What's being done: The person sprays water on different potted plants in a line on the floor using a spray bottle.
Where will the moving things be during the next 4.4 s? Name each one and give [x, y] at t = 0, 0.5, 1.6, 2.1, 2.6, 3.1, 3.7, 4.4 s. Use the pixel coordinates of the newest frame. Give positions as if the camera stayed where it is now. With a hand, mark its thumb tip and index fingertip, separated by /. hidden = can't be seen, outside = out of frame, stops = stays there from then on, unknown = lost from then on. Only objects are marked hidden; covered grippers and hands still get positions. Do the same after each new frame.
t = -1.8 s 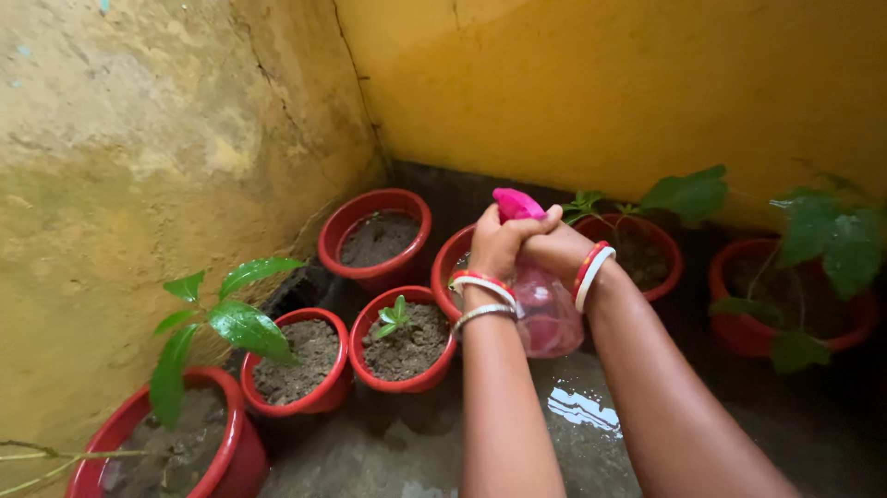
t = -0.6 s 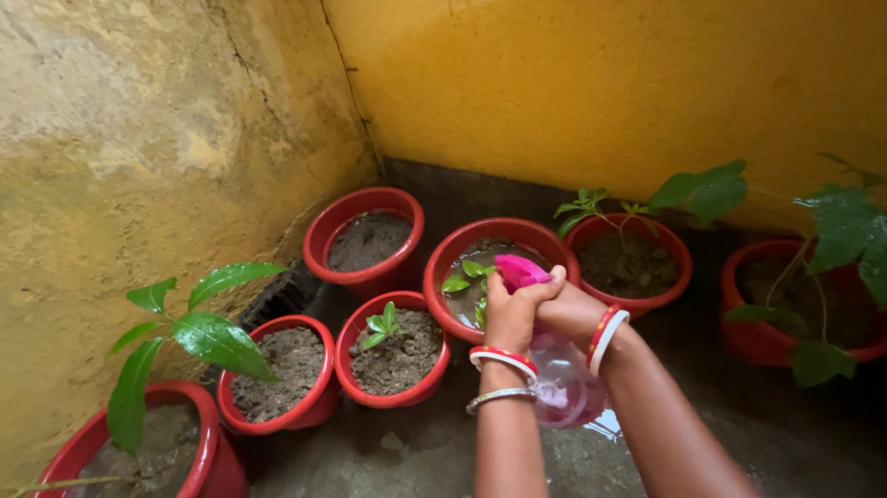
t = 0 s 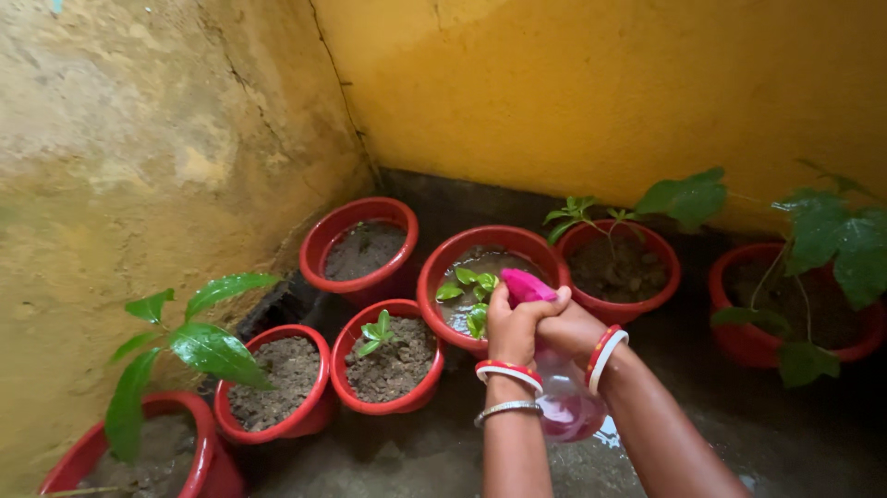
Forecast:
clear spray bottle with pink nozzle: [557, 368] [565, 376] [556, 359] [550, 365] [536, 380] [536, 381] [540, 382] [545, 383]
left hand: [562, 294]/[537, 280] [573, 299]/[549, 285] [565, 288]/[540, 272] [554, 285]/[530, 273] [538, 303]/[516, 289] [536, 305]/[512, 292] [544, 307]/[519, 292] [545, 307]/[523, 295]
right hand: [521, 325]/[507, 294] [531, 328]/[517, 305] [519, 315]/[506, 277] [511, 317]/[494, 286] [497, 333]/[487, 297] [494, 333]/[483, 312] [503, 339]/[490, 311] [506, 340]/[496, 313]

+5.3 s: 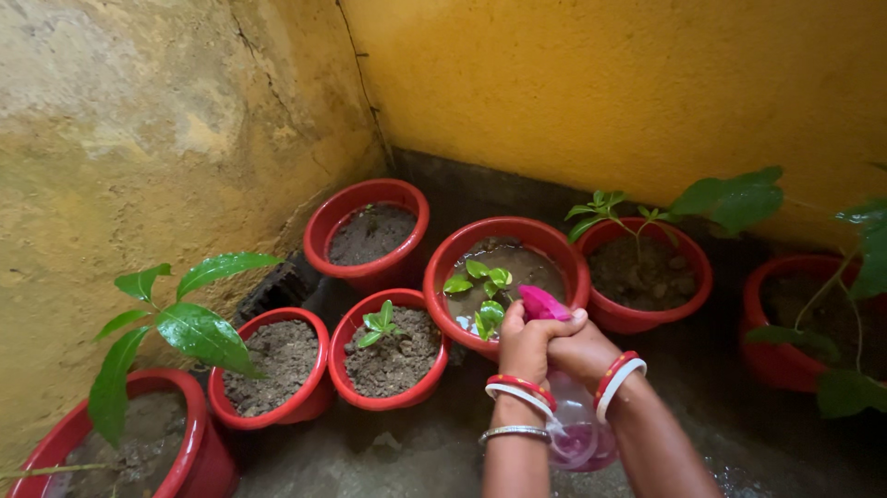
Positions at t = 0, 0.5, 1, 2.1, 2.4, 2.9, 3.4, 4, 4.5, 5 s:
clear spray bottle with pink nozzle: [568, 394] [572, 394] [572, 399] [558, 397] [547, 395] [506, 405] [468, 422] [451, 431] [460, 423] [462, 418]
left hand: [578, 316]/[555, 301] [582, 317]/[556, 302] [572, 321]/[546, 306] [564, 320]/[539, 297] [551, 320]/[521, 296] [501, 329]/[477, 303] [458, 346]/[437, 326] [441, 355]/[424, 338] [453, 352]/[435, 332] [455, 344]/[437, 322]
right hand: [531, 344]/[522, 320] [534, 343]/[524, 326] [532, 352]/[516, 329] [518, 347]/[507, 312] [509, 348]/[495, 310] [465, 356]/[453, 321] [429, 373]/[420, 339] [418, 378]/[410, 344] [428, 373]/[422, 342] [428, 371]/[420, 338]

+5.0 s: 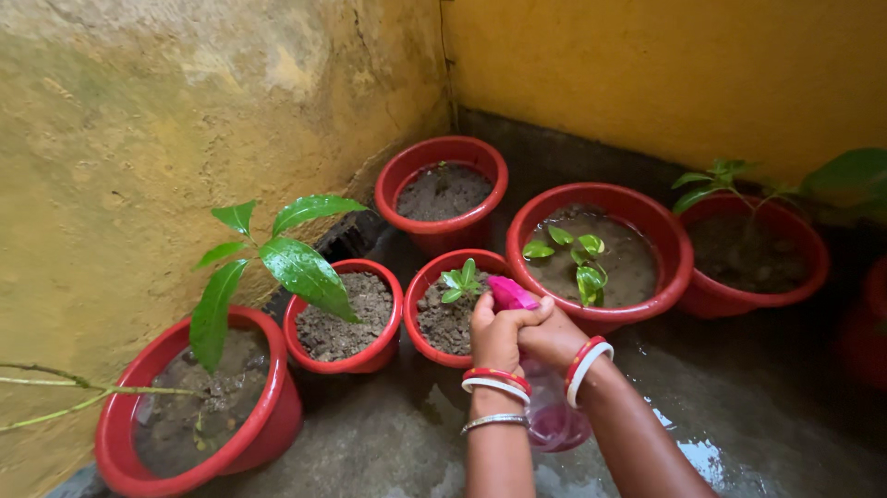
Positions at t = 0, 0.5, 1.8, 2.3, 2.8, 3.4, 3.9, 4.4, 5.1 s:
clear spray bottle with pink nozzle: [543, 380] [544, 382] [513, 409] [510, 409] [512, 406] [535, 404] [538, 404] [544, 397] [547, 399]
left hand: [546, 305]/[523, 284] [543, 311]/[522, 291] [506, 332]/[484, 315] [505, 331]/[481, 311] [510, 329]/[487, 310] [531, 324]/[509, 308] [535, 324]/[514, 306] [541, 319]/[520, 302] [544, 321]/[523, 302]
right hand: [504, 333]/[494, 301] [507, 338]/[490, 306] [466, 360]/[457, 333] [469, 360]/[456, 329] [469, 353]/[461, 321] [493, 344]/[483, 315] [497, 343]/[491, 314] [501, 340]/[493, 309] [505, 343]/[495, 311]

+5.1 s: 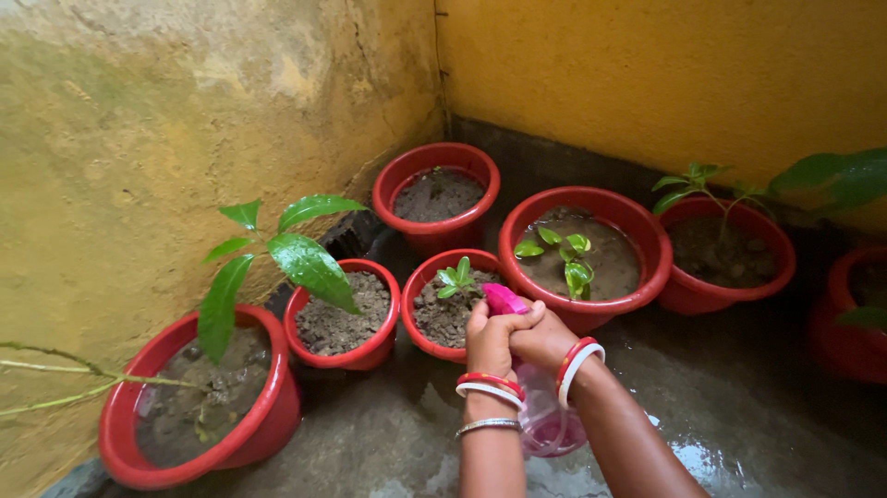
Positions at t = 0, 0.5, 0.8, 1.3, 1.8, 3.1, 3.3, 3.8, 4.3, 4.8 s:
clear spray bottle with pink nozzle: [538, 385] [511, 389] [471, 388] [401, 390] [400, 403] [379, 416] [380, 417] [378, 420] [375, 422] [368, 423]
left hand: [536, 309]/[516, 293] [509, 311]/[486, 288] [462, 301]/[427, 267] [375, 283]/[333, 252] [382, 300]/[339, 263] [369, 325]/[327, 291] [366, 325]/[326, 295] [368, 330]/[328, 287] [365, 327]/[326, 297] [362, 333]/[319, 283]
right hand: [498, 334]/[489, 304] [471, 336]/[459, 296] [416, 337]/[404, 293] [324, 339]/[305, 287] [327, 350]/[306, 288] [314, 368]/[303, 309] [315, 370]/[303, 317] [310, 371]/[303, 307] [307, 376]/[296, 304] [301, 382]/[286, 310]

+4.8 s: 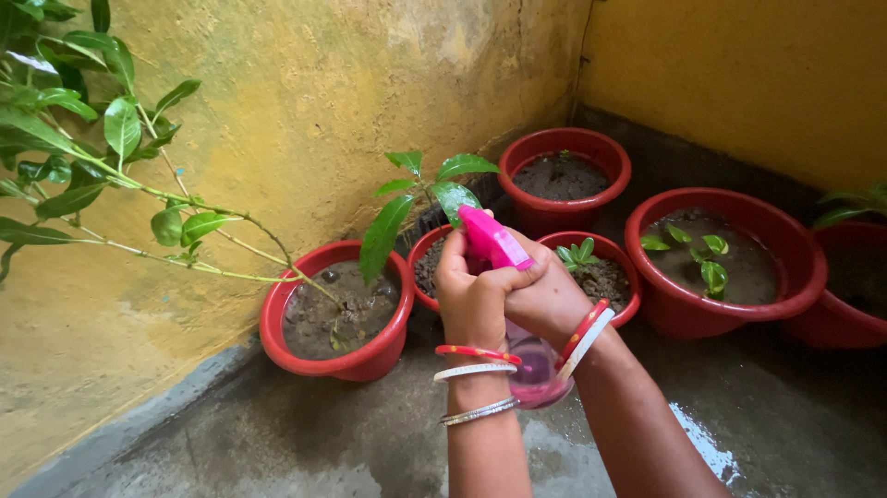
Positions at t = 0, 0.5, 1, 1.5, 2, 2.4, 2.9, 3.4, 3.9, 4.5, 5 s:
clear spray bottle with pink nozzle: [523, 333] [521, 333] [519, 333] [524, 332] [526, 334] [517, 332] [527, 333] [554, 320] [568, 238] [535, 226] [530, 199]
left hand: [538, 257]/[494, 212] [536, 254]/[490, 212] [536, 255]/[494, 216] [544, 254]/[498, 216] [543, 253]/[495, 210] [537, 255]/[489, 211] [540, 254]/[494, 212] [564, 218]/[522, 188] [578, 101]/[538, 100] [548, 85]/[518, 90] [551, 60]/[531, 57]
right hand: [472, 288]/[462, 230] [468, 290]/[462, 232] [468, 288]/[471, 220] [474, 292]/[470, 228] [471, 290]/[477, 243] [467, 291]/[466, 243] [476, 285]/[475, 252] [493, 260]/[482, 215] [505, 170]/[494, 171] [470, 156]/[458, 157] [472, 120]/[461, 118]

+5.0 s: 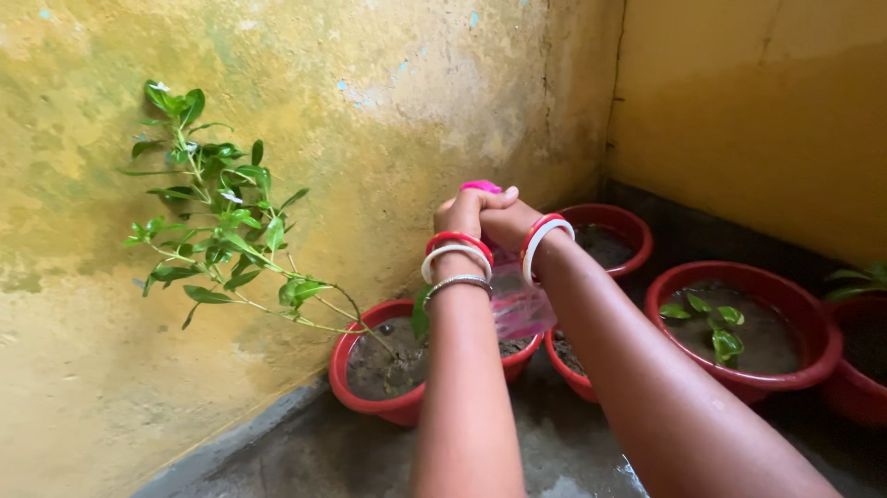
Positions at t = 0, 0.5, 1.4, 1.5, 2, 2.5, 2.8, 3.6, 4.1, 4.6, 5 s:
clear spray bottle with pink nozzle: [510, 274] [514, 270] [563, 218] [562, 204] [527, 205] [449, 237] [360, 265] [304, 265] [304, 264] [275, 281] [273, 269]
left hand: [509, 192]/[501, 187] [505, 190]/[495, 189] [554, 121]/[543, 113] [553, 98]/[542, 87] [513, 89]/[495, 93] [429, 138]/[416, 138] [328, 165]/[317, 171] [263, 169]/[262, 167] [269, 178]/[271, 168] [237, 193]/[230, 180] [228, 185]/[229, 177]
right hand: [470, 222]/[464, 220] [470, 219]/[468, 221] [506, 155]/[498, 153] [500, 135]/[492, 132] [463, 134]/[454, 124] [398, 186]/[391, 179] [300, 215]/[298, 211] [256, 216]/[249, 207] [253, 221]/[240, 207] [216, 232]/[209, 221] [225, 230]/[227, 226]

